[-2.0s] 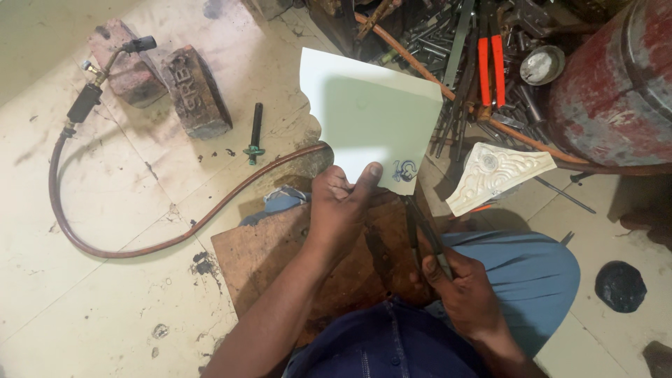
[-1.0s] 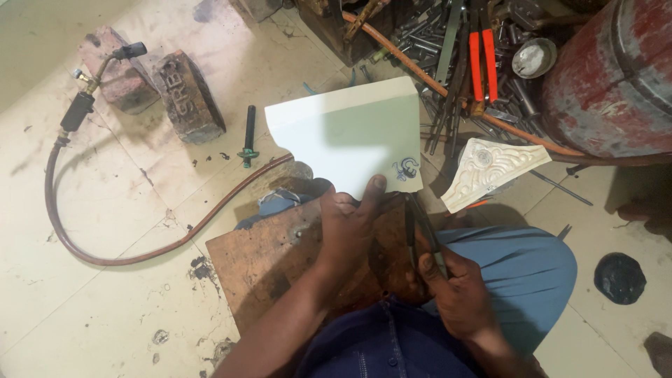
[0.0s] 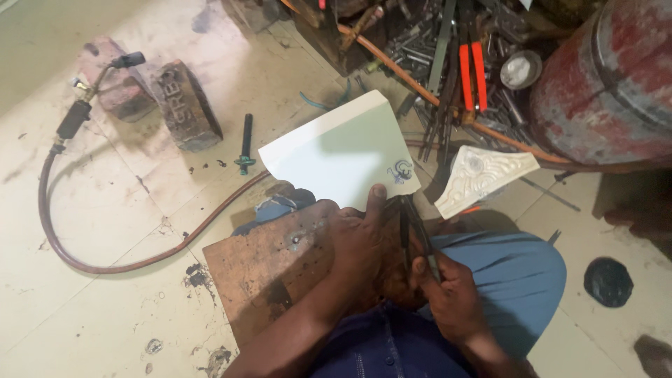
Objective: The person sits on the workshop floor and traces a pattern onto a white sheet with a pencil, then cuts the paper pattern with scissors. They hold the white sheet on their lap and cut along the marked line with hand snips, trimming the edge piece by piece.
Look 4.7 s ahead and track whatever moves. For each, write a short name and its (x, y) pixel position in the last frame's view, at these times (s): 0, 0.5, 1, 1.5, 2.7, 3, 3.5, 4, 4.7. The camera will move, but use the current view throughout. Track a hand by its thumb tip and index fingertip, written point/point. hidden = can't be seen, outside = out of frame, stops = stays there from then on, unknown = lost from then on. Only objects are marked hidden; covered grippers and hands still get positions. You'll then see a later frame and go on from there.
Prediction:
white scalloped sheet: (344, 151) (321, 153) (378, 165) (369, 155) (304, 100) (331, 118) (345, 124) (305, 88) (326, 94)
dark metal hand snips: (416, 235) (442, 178) (392, 226) (383, 217) (418, 202) (438, 169) (431, 178) (410, 223) (405, 218)
left hand: (381, 193)/(383, 203) (329, 194)/(320, 174) (345, 211)/(342, 181) (335, 196)/(336, 183) (291, 163)/(300, 156) (328, 187)/(335, 177) (344, 193)/(345, 176) (320, 166)/(324, 153) (345, 168)/(359, 169)
right hand: (417, 266)/(410, 253) (431, 230)/(438, 192) (387, 196)/(382, 196) (382, 191)/(380, 187) (417, 242)/(413, 217) (421, 209)/(425, 178) (417, 195)/(428, 152) (412, 260)/(403, 237) (409, 259)/(402, 232)

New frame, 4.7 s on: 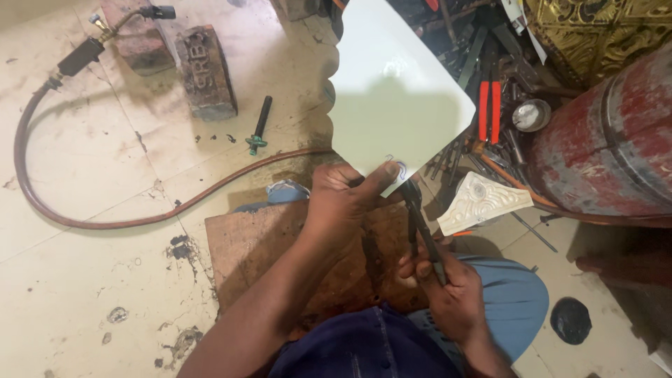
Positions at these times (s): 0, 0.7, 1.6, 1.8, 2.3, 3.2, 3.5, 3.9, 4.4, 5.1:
white scalloped sheet: (392, 94) (401, 100) (396, 107) (395, 109) (395, 107) (392, 113) (398, 113) (407, 114) (417, 127) (372, 130)
dark metal hand snips: (420, 226) (429, 225) (433, 229) (438, 232) (439, 232) (436, 240) (434, 242) (432, 244) (428, 245) (418, 248)
left hand: (392, 166)/(404, 170) (405, 169)/(417, 172) (414, 176)/(423, 174) (419, 180)/(425, 177) (422, 184)/(424, 178) (414, 191)/(413, 180) (407, 196)/(405, 188) (402, 196)/(392, 173) (401, 202)/(398, 178) (383, 206)/(376, 189)
right hand: (419, 263)/(414, 238) (426, 264)/(417, 240) (429, 267)/(418, 263) (433, 269)/(423, 265) (435, 268)/(426, 250) (433, 272)/(425, 256) (429, 277)/(425, 256) (427, 276)/(427, 266) (427, 278)/(430, 255) (415, 280)/(412, 262)

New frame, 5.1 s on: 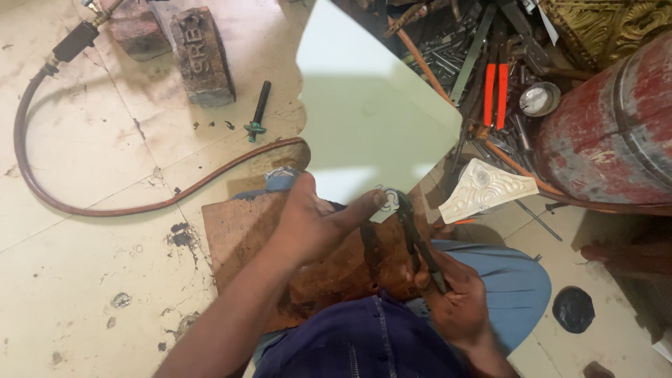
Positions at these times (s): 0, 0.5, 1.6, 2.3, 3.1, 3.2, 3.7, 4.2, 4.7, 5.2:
white scalloped sheet: (370, 118) (396, 117) (368, 128) (419, 142) (425, 167) (426, 167) (427, 194) (424, 209) (455, 177) (427, 160)
dark metal hand snips: (418, 239) (415, 245) (410, 241) (403, 241) (394, 242) (393, 245) (389, 248) (386, 252) (402, 231) (399, 230)
left hand: (381, 197)/(374, 179) (376, 203)/(371, 176) (363, 194)/(362, 174) (357, 193)/(360, 184) (353, 193)/(353, 175) (349, 196)/(348, 179) (344, 207)/(352, 185) (342, 210)/(338, 192) (364, 186)/(354, 113) (365, 192)/(374, 170)
right hand: (414, 273)/(411, 254) (415, 276)/(414, 250) (406, 268)/(407, 249) (404, 269)/(401, 251) (398, 273)/(394, 249) (397, 273)/(394, 249) (395, 280)/(390, 240) (395, 284)/(386, 246) (404, 266)/(400, 254) (400, 265)/(397, 249)

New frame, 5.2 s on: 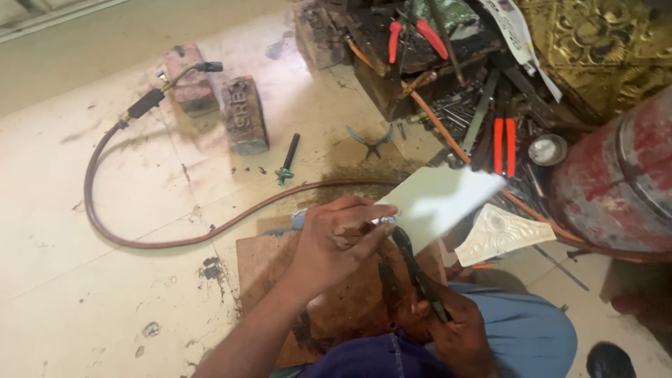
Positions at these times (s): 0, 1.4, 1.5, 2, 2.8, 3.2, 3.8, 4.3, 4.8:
white scalloped sheet: (436, 202) (437, 216) (443, 217) (437, 216) (430, 216) (435, 220) (439, 211) (436, 206) (440, 203)
dark metal hand snips: (416, 269) (412, 271) (413, 270) (414, 268) (407, 271) (406, 269) (411, 269) (402, 278) (414, 271)
left hand: (382, 228)/(391, 209) (358, 223)/(379, 213) (357, 223)/(378, 215) (358, 216)/(374, 206) (367, 215)/(370, 206) (366, 220)/(370, 211) (371, 222)/(376, 212) (366, 215)/(368, 206) (370, 225)/(371, 214)
right hand: (417, 302)/(414, 287) (420, 305)/(410, 301) (421, 304)/(410, 302) (431, 303)/(417, 320) (426, 306)/(404, 283) (425, 306)/(404, 278) (425, 303)/(405, 276) (425, 317)/(402, 289) (432, 310)/(415, 281)

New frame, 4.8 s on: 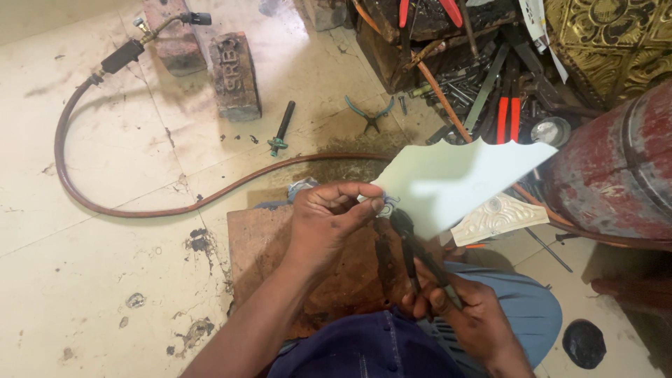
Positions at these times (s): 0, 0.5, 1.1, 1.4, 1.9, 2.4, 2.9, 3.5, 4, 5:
white scalloped sheet: (454, 184) (465, 188) (461, 191) (457, 188) (458, 197) (456, 211) (446, 215) (430, 230) (420, 237) (414, 212)
dark metal hand snips: (416, 252) (422, 255) (421, 253) (420, 253) (419, 258) (421, 262) (421, 265) (420, 270) (418, 272) (484, 227)
left hand: (376, 204)/(378, 193) (379, 210)/(382, 196) (379, 213)/(384, 200) (378, 212)/(383, 201) (374, 215)/(379, 204) (375, 219)/(381, 209) (375, 222)/(379, 214) (369, 232)/(377, 219) (371, 233)/(378, 226) (362, 205)/(378, 189)
right hand: (432, 292)/(415, 261) (441, 293)/(420, 267) (437, 292)/(419, 269) (437, 292)/(417, 273) (435, 294)/(419, 276) (432, 297)/(425, 283) (433, 301)/(432, 292) (437, 309)/(431, 292) (432, 308)/(426, 273) (471, 275)/(479, 241)

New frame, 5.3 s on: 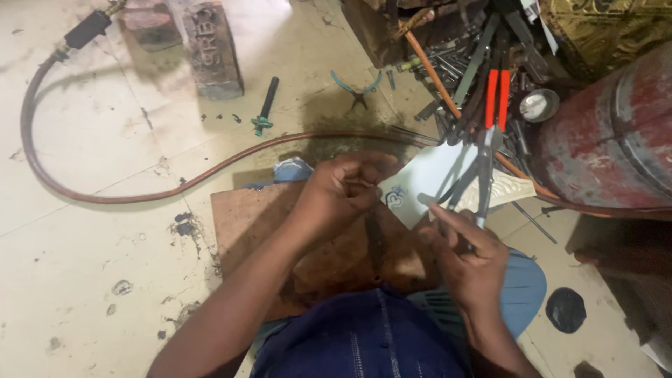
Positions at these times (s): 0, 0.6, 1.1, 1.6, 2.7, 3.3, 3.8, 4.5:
white scalloped sheet: (428, 181) (425, 183) (448, 183) (425, 158) (439, 153) (448, 159) (456, 149) (451, 134)
dark metal hand snips: (478, 173) (476, 169) (496, 188) (432, 244) stops
left hand: (376, 193)/(393, 163) (401, 211)/(411, 154) (395, 206)/(406, 166) (393, 196)/(396, 183) (400, 201)/(405, 186) (404, 205)/(412, 190) (407, 206)/(413, 186) (406, 196)/(413, 183)
right hand: (424, 234)/(435, 203) (411, 234)/(424, 205) (456, 238)/(505, 193) (440, 278)/(432, 255) (449, 279)/(436, 259) (453, 282)/(438, 259) (452, 283)/(438, 260) (446, 283)/(432, 256)

